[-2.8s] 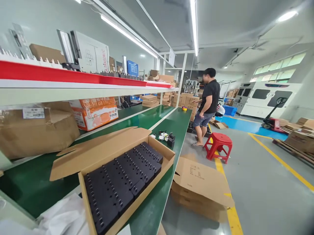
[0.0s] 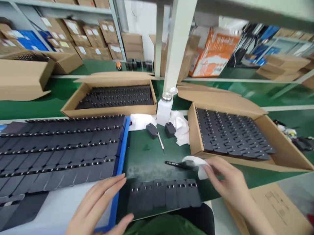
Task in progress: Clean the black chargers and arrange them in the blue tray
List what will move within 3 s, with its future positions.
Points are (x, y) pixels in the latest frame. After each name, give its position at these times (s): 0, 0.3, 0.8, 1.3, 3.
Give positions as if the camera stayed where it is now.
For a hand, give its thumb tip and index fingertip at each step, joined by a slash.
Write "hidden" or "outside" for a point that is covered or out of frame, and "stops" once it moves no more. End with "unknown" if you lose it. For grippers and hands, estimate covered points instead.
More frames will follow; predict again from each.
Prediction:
white wiping cloth: (198, 164) (184, 96) (167, 91) (185, 89) (224, 168)
left hand: (125, 203)/(126, 178) (160, 116)/(157, 102) (168, 106)/(164, 102) (184, 95)/(180, 87) (170, 112)/(158, 98)
right hand: (206, 161)/(203, 162) (186, 100)/(187, 100) (164, 101)/(166, 95) (184, 89)/(183, 92) (231, 197)/(227, 184)

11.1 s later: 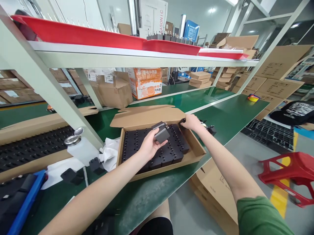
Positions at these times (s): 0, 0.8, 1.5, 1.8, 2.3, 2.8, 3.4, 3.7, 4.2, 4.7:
black charger: (158, 127) (179, 131) (183, 130) (184, 131) (185, 134) (185, 134) (185, 134) (185, 134) (185, 134) (179, 135)
black charger: (162, 135) (182, 140) (162, 127) (164, 130) (191, 137) (189, 141) (190, 146) stops
left hand: (158, 128)/(160, 128) (173, 128)/(179, 130) (156, 122)/(161, 125) (158, 124)/(165, 129) (163, 130)/(162, 132) (137, 159)/(139, 152) (183, 145)/(184, 141) (182, 146)/(185, 141) (179, 137)/(181, 134) unknown
right hand: (179, 120)/(182, 118) (181, 143)/(180, 133) (177, 133)/(179, 130) (177, 129)/(177, 124) (187, 137)/(190, 133) (190, 143)/(187, 140) (189, 143)/(183, 136) (189, 142)/(185, 137) (186, 133)/(186, 132) (179, 131)/(182, 136)

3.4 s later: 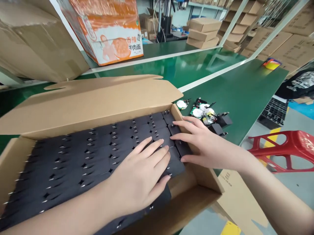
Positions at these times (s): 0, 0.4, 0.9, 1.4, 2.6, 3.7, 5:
black charger: (175, 131) (175, 131) (175, 131) (164, 140) hidden hidden hidden
left hand: (168, 175)/(172, 156) (168, 173)/(174, 156) (159, 156)/(166, 145) unknown
right hand: (182, 159)/(171, 143) (183, 156)/(174, 145) (177, 142)/(177, 137) (159, 140)/(168, 152) unknown

